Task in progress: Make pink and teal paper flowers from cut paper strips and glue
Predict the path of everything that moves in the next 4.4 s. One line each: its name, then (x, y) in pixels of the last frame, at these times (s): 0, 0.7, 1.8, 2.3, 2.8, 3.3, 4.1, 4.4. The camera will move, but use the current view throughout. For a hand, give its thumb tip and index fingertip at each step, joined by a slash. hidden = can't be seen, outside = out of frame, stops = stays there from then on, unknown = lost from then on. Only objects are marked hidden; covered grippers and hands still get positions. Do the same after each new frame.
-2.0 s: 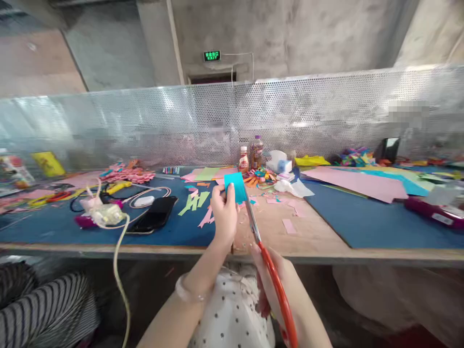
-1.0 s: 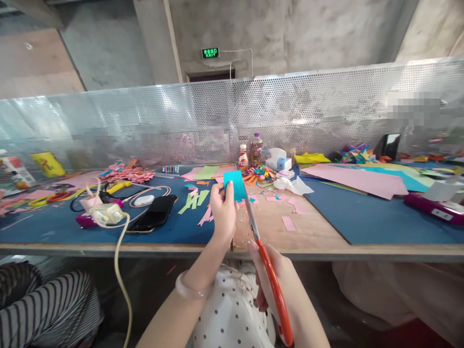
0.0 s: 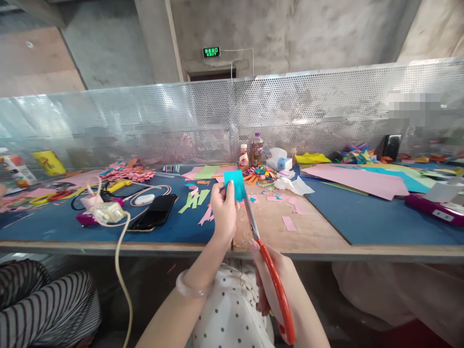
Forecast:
right hand: (245, 242)/(256, 268) (246, 242)/(257, 268) (246, 250)/(249, 267) (245, 245)/(251, 264) (250, 238)/(252, 262) (250, 238)/(255, 262) (249, 246)/(247, 265) (250, 249)/(245, 264)

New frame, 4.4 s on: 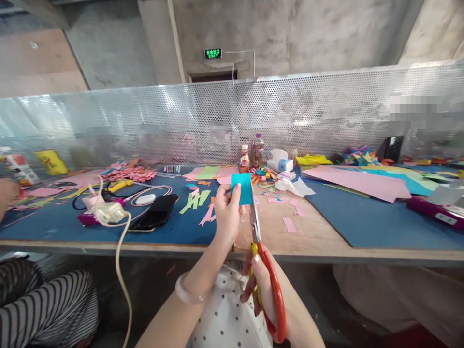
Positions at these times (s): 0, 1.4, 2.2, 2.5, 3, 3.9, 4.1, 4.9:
red and yellow handled scissors: (260, 248) (264, 245) (274, 210) (277, 200) (273, 197) (274, 206) stops
small teal paper piece: (241, 189) (244, 190) (236, 189) (239, 189) (243, 196) (251, 200) stops
left hand: (240, 186)/(237, 192) (243, 187)/(239, 194) (235, 189)/(231, 192) (241, 192)/(239, 191) (243, 194)/(242, 197) (251, 196)/(250, 197) (251, 197)/(251, 198) (252, 197)/(254, 200)
right hand: (251, 250)/(246, 265) (252, 239)/(256, 263) unknown

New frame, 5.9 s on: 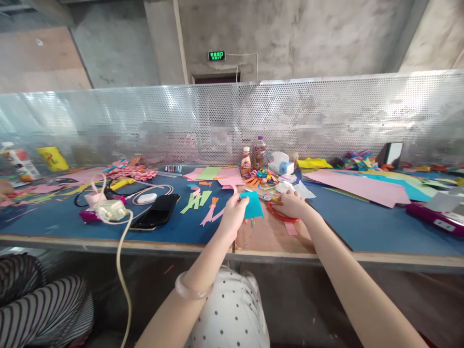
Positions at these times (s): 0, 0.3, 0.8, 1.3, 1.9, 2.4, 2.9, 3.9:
red and yellow handled scissors: (276, 204) (275, 200) (276, 181) (275, 189) (273, 201) stops
small teal paper piece: (252, 205) (254, 198) (244, 183) (224, 185) (221, 193) (224, 191) stops
left hand: (250, 198)/(249, 203) (250, 196)/(251, 199) (239, 189)/(240, 183) (235, 190)/(230, 189) (227, 194)/(221, 197) (231, 193)/(224, 197) (233, 193)/(227, 196) (234, 194)/(228, 194)
right hand: (271, 205)/(279, 199) (270, 203)/(278, 200) (273, 183)/(277, 193) unknown

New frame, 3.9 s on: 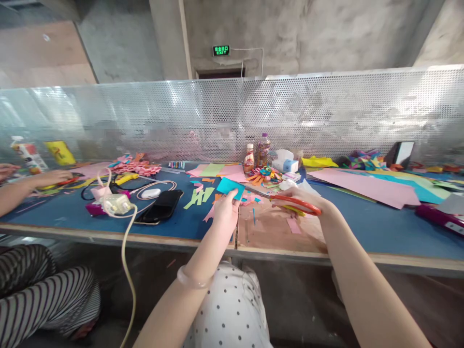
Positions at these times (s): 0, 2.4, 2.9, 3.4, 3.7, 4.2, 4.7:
small teal paper piece: (231, 188) hidden (230, 187) (226, 190) (224, 191) (220, 187) (241, 191)
right hand: (276, 205)/(281, 210) (277, 205)/(282, 213) (276, 206)/(282, 214) (275, 203)/(280, 209) (274, 206)/(278, 210) (275, 204)/(280, 209) (274, 194)/(285, 203)

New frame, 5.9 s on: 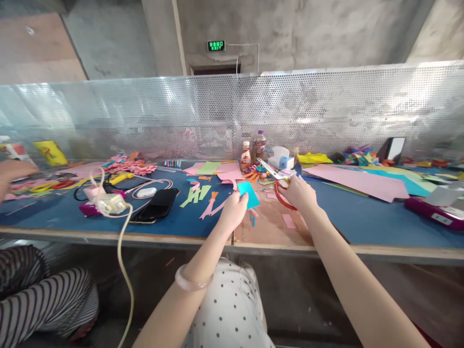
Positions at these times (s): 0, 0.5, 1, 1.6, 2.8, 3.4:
red and yellow handled scissors: (278, 179) (278, 179) (279, 178) (263, 174) (262, 188) (256, 177)
left hand: (250, 195)/(247, 204) (249, 201)/(245, 207) (248, 195)/(246, 203) (258, 195)/(254, 205) (255, 191)/(256, 191) (247, 186)/(243, 194)
right hand: (277, 185)/(288, 184) (278, 184)/(288, 181) (277, 186)/(287, 177) (263, 187)/(269, 176) (264, 187)/(266, 194) (263, 186)/(264, 185)

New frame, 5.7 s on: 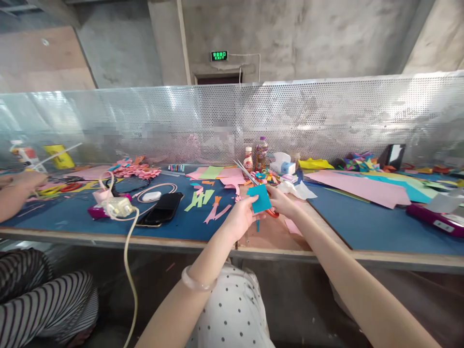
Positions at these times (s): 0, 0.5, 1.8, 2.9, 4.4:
red and yellow handled scissors: (258, 185) (269, 199) stops
small teal paper piece: (259, 198) (257, 198) (228, 188) stops
left hand: (259, 196)/(264, 194) (256, 196)/(260, 194) (236, 189)/(229, 199) (237, 190)/(233, 192) (237, 191)/(232, 192)
right hand: (262, 199)/(259, 196) (262, 204)/(257, 199) (271, 207)/(268, 208) (271, 209)/(268, 208) (274, 209)/(271, 211)

